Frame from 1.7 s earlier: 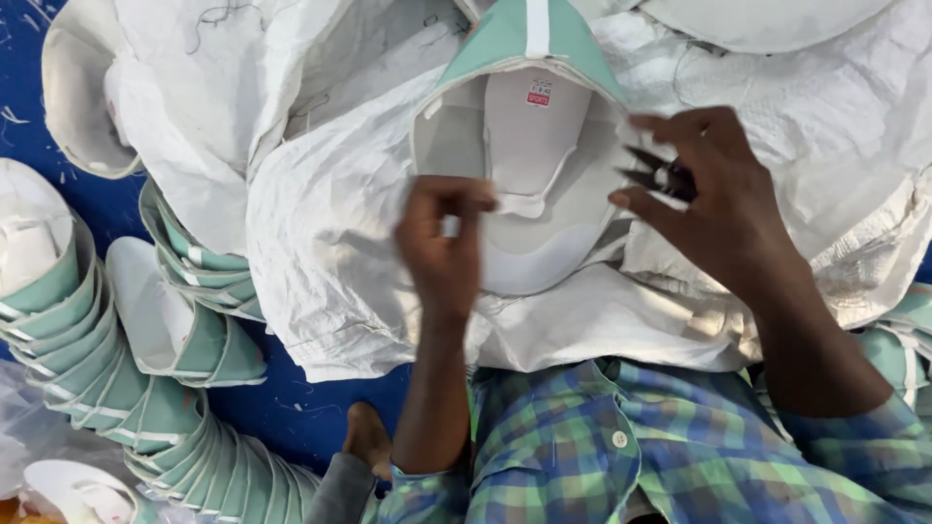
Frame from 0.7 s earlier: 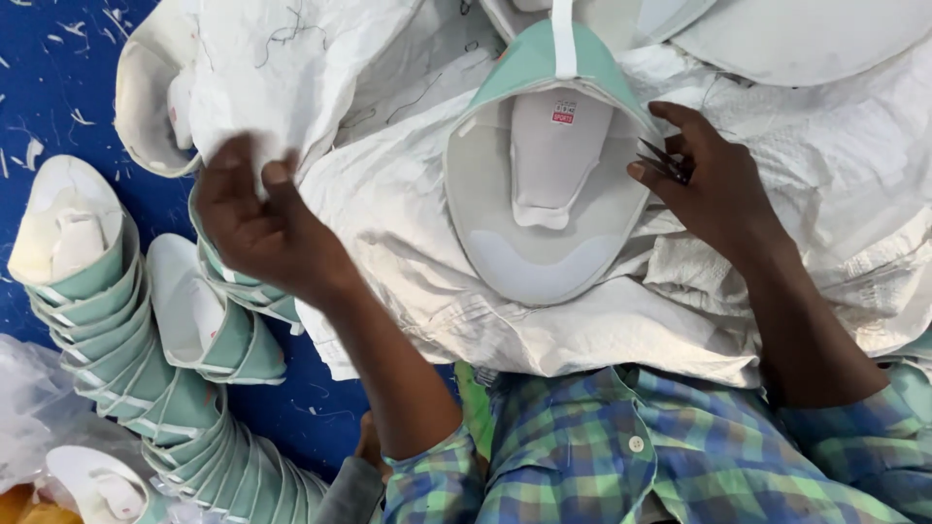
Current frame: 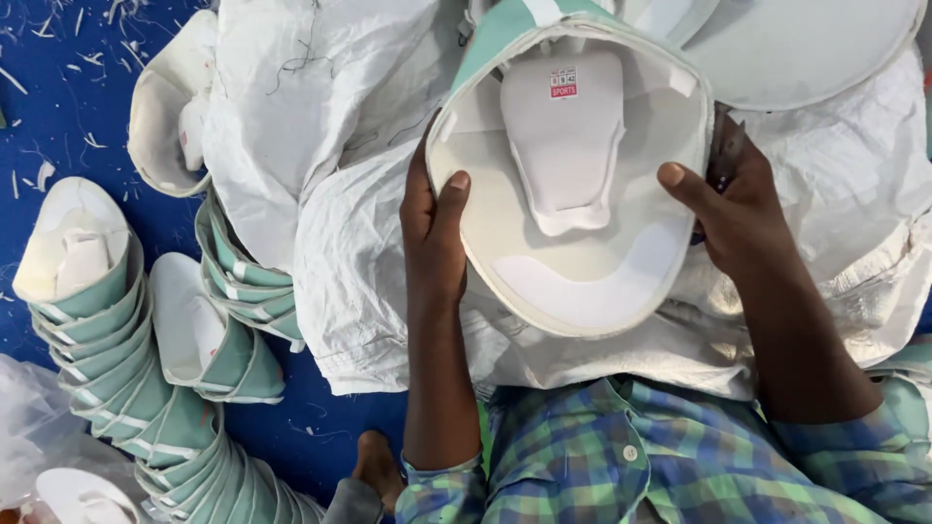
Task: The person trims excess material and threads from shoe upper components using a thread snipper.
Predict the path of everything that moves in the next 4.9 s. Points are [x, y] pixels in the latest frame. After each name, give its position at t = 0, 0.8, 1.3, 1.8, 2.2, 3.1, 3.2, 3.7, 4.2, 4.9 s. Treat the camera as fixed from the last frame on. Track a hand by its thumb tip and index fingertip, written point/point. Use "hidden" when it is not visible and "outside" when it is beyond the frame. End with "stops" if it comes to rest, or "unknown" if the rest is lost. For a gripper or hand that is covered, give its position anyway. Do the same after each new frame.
black thread snipper: [724, 146] [788, 131] hidden hidden hidden [783, 148] [845, 132] [819, 131] [860, 120] [811, 181]
mint and white shoe upper: [568, 160] [621, 111] [573, 124] [614, 112] [550, 167] [569, 195] [616, 172] [602, 137] [545, 148] [604, 188]
left hand: [462, 176]/[441, 126] [545, 213]/[531, 166] [461, 212]/[501, 160] [483, 203]/[499, 170] [392, 208]/[443, 159] [427, 156]/[481, 124] [430, 154]/[482, 123] [436, 185]/[455, 144] [386, 211]/[404, 152] [399, 200]/[435, 132]
right hand: [668, 171]/[676, 109] [738, 128]/[782, 71] [655, 178]/[686, 111] [691, 182]/[725, 124] [675, 202]/[659, 182] [726, 161]/[705, 136] [763, 143]/[754, 123] [766, 124]/[766, 115] [791, 112]/[787, 114] [784, 196]/[780, 164]

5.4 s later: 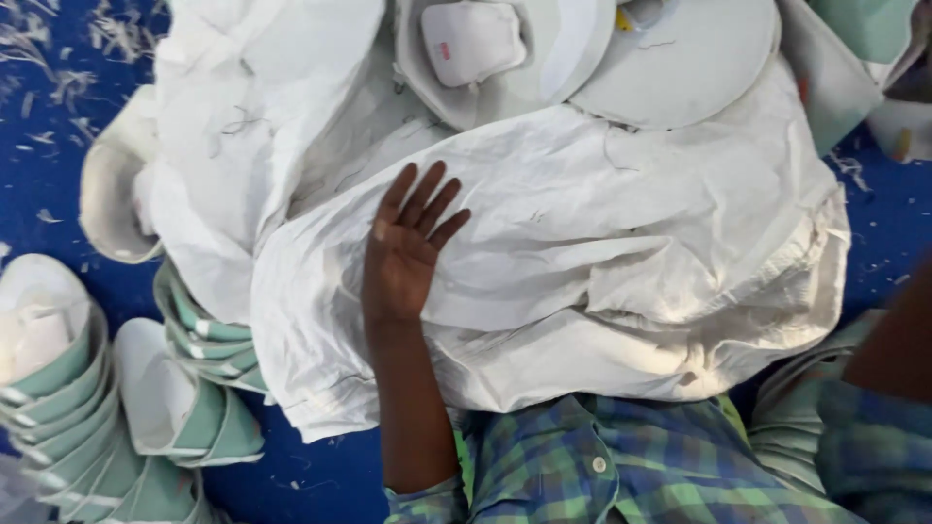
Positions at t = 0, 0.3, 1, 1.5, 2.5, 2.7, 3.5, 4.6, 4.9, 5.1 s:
black thread snipper: [677, 79] outside [558, 259] hidden hidden [638, 151] [591, 225] [540, 232] stops
mint and white shoe upper: [502, 47] [498, 33] [524, 128] [513, 173] [445, 197] [493, 188] [509, 183] [501, 192] [509, 195] [515, 192]
left hand: [382, 223]/[412, 166] [480, 218]/[458, 165] [455, 183]/[443, 143] [499, 223]/[498, 207] [422, 284]/[400, 248] [463, 293]/[437, 258] [525, 235]/[524, 231] [514, 256]/[505, 250] [459, 236]/[452, 227] [479, 221]/[477, 195]
right hand: [858, 111]/[865, 92] [583, 18]/outside [541, 243]/[527, 222] [601, 183]/[609, 121] [581, 182]/[573, 164] [603, 166]/[610, 126] [571, 238]/[570, 196] [538, 244]/[537, 228] [539, 242]/[542, 216] [537, 247]/[538, 221]

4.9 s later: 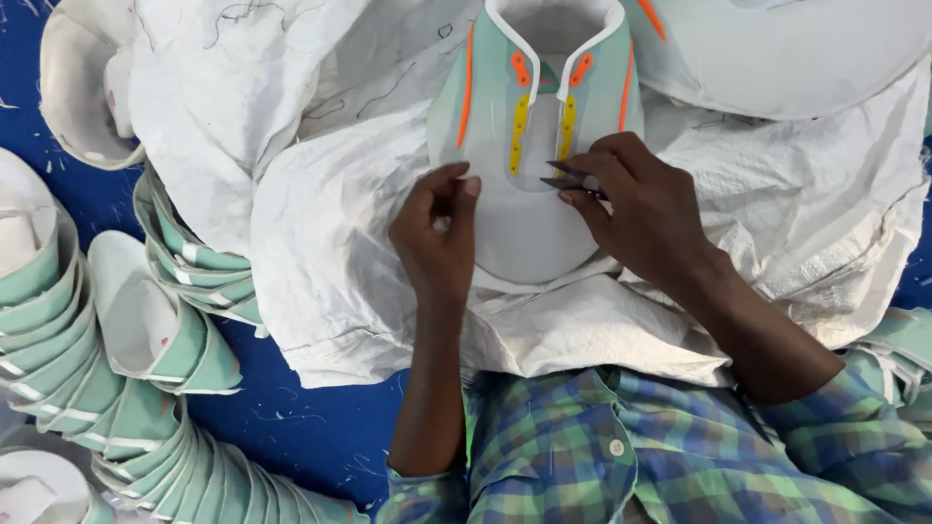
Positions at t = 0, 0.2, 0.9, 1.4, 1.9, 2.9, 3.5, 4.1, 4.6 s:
black thread snipper: [574, 179] [566, 181] [569, 181] [563, 179] [554, 182] [554, 186] [561, 177] [664, 149] [723, 139]
mint and white shoe upper: [536, 138] [544, 134] [541, 133] [542, 136] [541, 141] [545, 139] [546, 138] [542, 135] [446, 136]
left hand: [472, 182]/[464, 170] [498, 167]/[500, 135] [500, 177]/[500, 171] [505, 182]/[509, 160] [516, 196]/[513, 199] [520, 201]/[517, 200] [515, 207]/[513, 199] [528, 158]/[444, 85] [433, 149]/[413, 101]
right hand: [564, 197]/[572, 168] [560, 203]/[567, 172] [561, 203]/[567, 170] [560, 202]/[564, 170] [553, 204]/[557, 173] [554, 200]/[557, 178] [556, 193]/[561, 173] [631, 160]/[660, 97] [666, 162]/[684, 76]

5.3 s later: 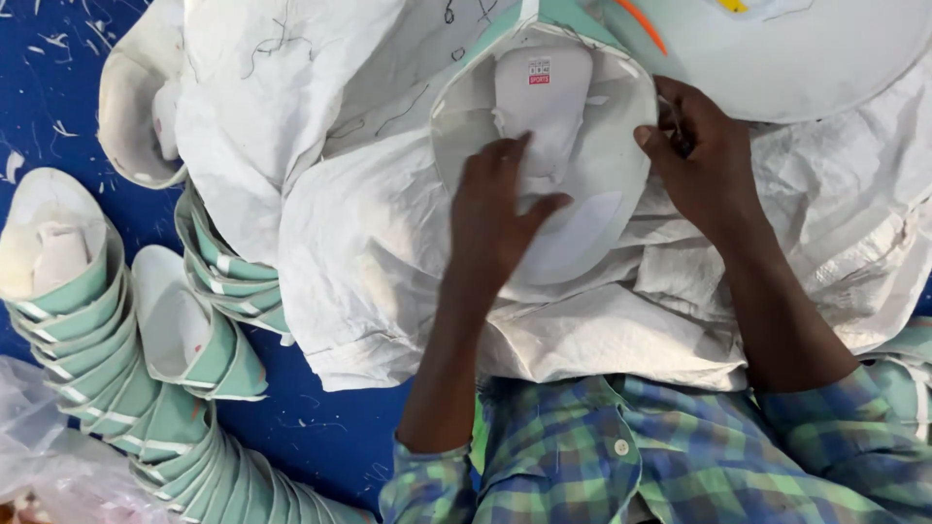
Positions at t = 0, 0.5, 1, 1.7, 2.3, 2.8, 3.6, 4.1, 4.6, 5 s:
black thread snipper: [671, 124] [673, 124] [571, 168] [565, 173] [543, 168] [552, 168] [561, 173] [578, 170] [692, 150] [572, 226]
left hand: [564, 199]/[526, 135] [559, 166]/[555, 162] [548, 154]/[543, 150] [546, 156]/[541, 152] [532, 145]/[525, 141] [491, 152]/[488, 144] [455, 125]/[451, 107] [485, 154]/[500, 117] [530, 193]/[524, 172] [489, 236]/[493, 221]
right hand: [638, 133]/[651, 84] [646, 142]/[670, 83] [579, 185]/[583, 168] [576, 189]/[577, 174] [561, 184]/[562, 167] [561, 185]/[560, 170] [563, 195]/[564, 166] [580, 193]/[580, 160] [637, 154]/[652, 114] [562, 252]/[557, 218]

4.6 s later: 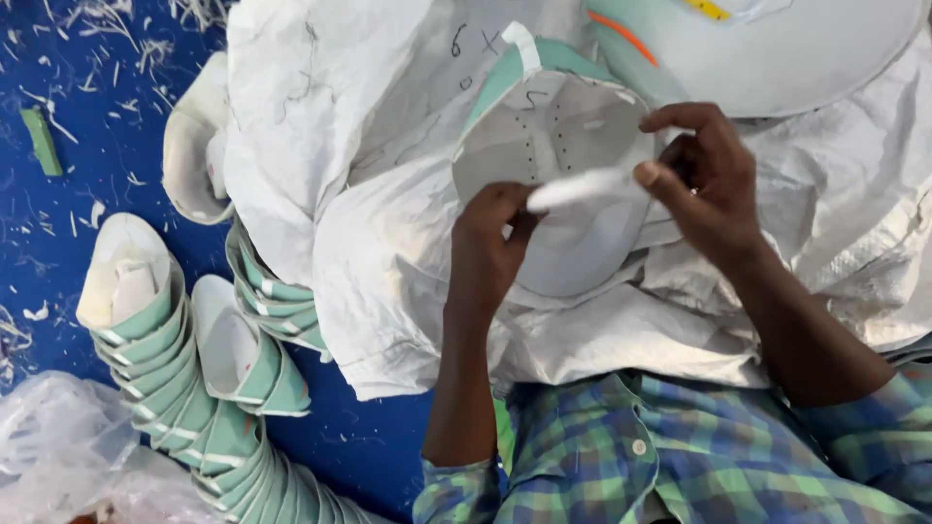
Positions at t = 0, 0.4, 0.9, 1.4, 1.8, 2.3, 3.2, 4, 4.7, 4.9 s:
black thread snipper: [687, 167] [581, 245] [572, 240] [551, 146] [532, 141] [521, 214] [481, 164] [506, 172] [507, 151] [515, 148]
left hand: [537, 215]/[531, 196] [501, 256]/[504, 242] [491, 170]/[495, 151] [497, 159]/[496, 160] [509, 170]/[508, 169] [356, 161]/[277, 159] [461, 177]/[456, 173] [406, 184]/[406, 180] [469, 162]/[461, 134] [452, 161]/[446, 135]
right hand: [634, 174]/[647, 136] [572, 269]/[566, 237] [566, 261]/[564, 237] [557, 172]/[551, 129] [553, 158]/[537, 140] [532, 236]/[516, 203] [494, 183]/[477, 149] [506, 191]/[503, 159] [495, 164]/[502, 146] [537, 155]/[547, 146]

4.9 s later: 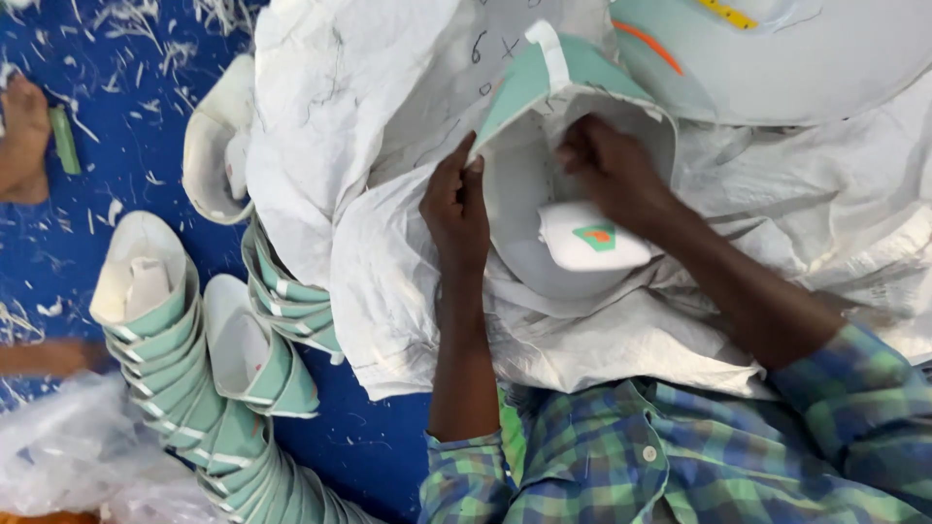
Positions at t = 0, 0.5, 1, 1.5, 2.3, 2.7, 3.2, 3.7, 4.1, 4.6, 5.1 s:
black thread snipper: [540, 152] [561, 146] [583, 140] [586, 135] [604, 146] [750, 132] [783, 135] [760, 220] [804, 177] [769, 173] [754, 168]
mint and white shoe upper: [575, 172] [578, 148] [577, 149] [580, 149] [576, 142] [569, 145] [581, 167] [557, 182] [648, 152] [626, 147] [605, 147]
left hand: [478, 163]/[473, 137] [475, 164]/[466, 137] [483, 172]/[473, 143] [485, 169]/[476, 141] [480, 166]/[472, 139] [471, 164]/[461, 137] [473, 170]/[468, 144] [440, 108]/[448, 76] [626, 111]/[619, 70] [632, 192]/[623, 189] [620, 184]/[597, 175]
right hand: [563, 159]/[573, 150] [571, 174]/[580, 159] [553, 161]/[569, 139] [549, 167]/[565, 134] [584, 150]/[585, 129] [720, 116]/[731, 104] [765, 111]/[753, 98] [669, 235]/[689, 203] [744, 182]/[780, 120] [709, 178]/[756, 125] [703, 175]/[748, 123]

